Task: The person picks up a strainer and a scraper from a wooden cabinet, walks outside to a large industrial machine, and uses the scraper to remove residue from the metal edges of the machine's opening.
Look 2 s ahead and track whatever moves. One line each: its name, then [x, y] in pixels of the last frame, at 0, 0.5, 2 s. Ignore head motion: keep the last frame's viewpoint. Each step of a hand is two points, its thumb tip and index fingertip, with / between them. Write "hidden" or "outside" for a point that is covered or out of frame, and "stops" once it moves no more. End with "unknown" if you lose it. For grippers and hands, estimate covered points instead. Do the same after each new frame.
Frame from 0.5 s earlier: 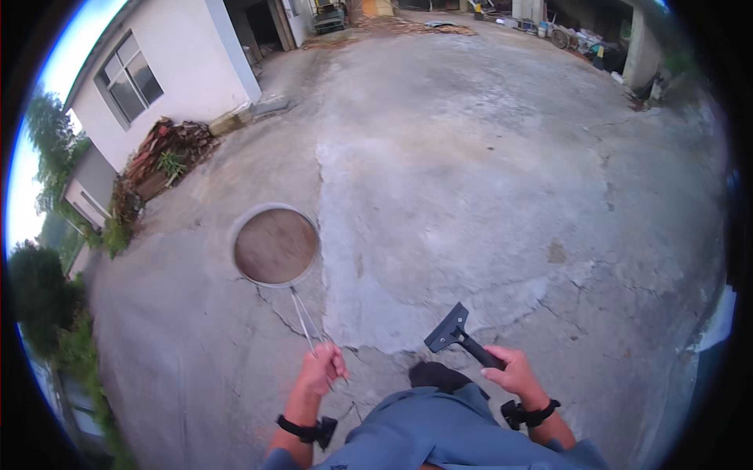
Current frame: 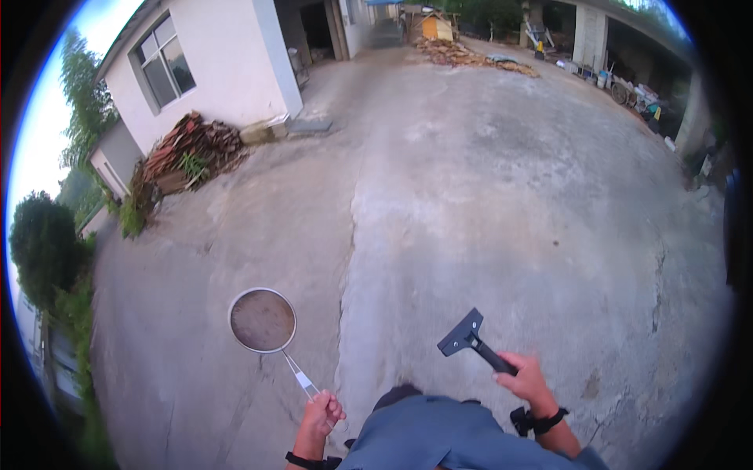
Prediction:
round metal mesh strainer: [265, 323] [357, 158] [332, 75]
black handled scraper: [472, 340] [461, 178] [384, 63]
left hand: [325, 381]/[331, 388] [365, 208]/[369, 216] [343, 83]/[344, 84]
right hand: [494, 373]/[494, 353] [476, 196]/[476, 191] [389, 64]/[390, 64]

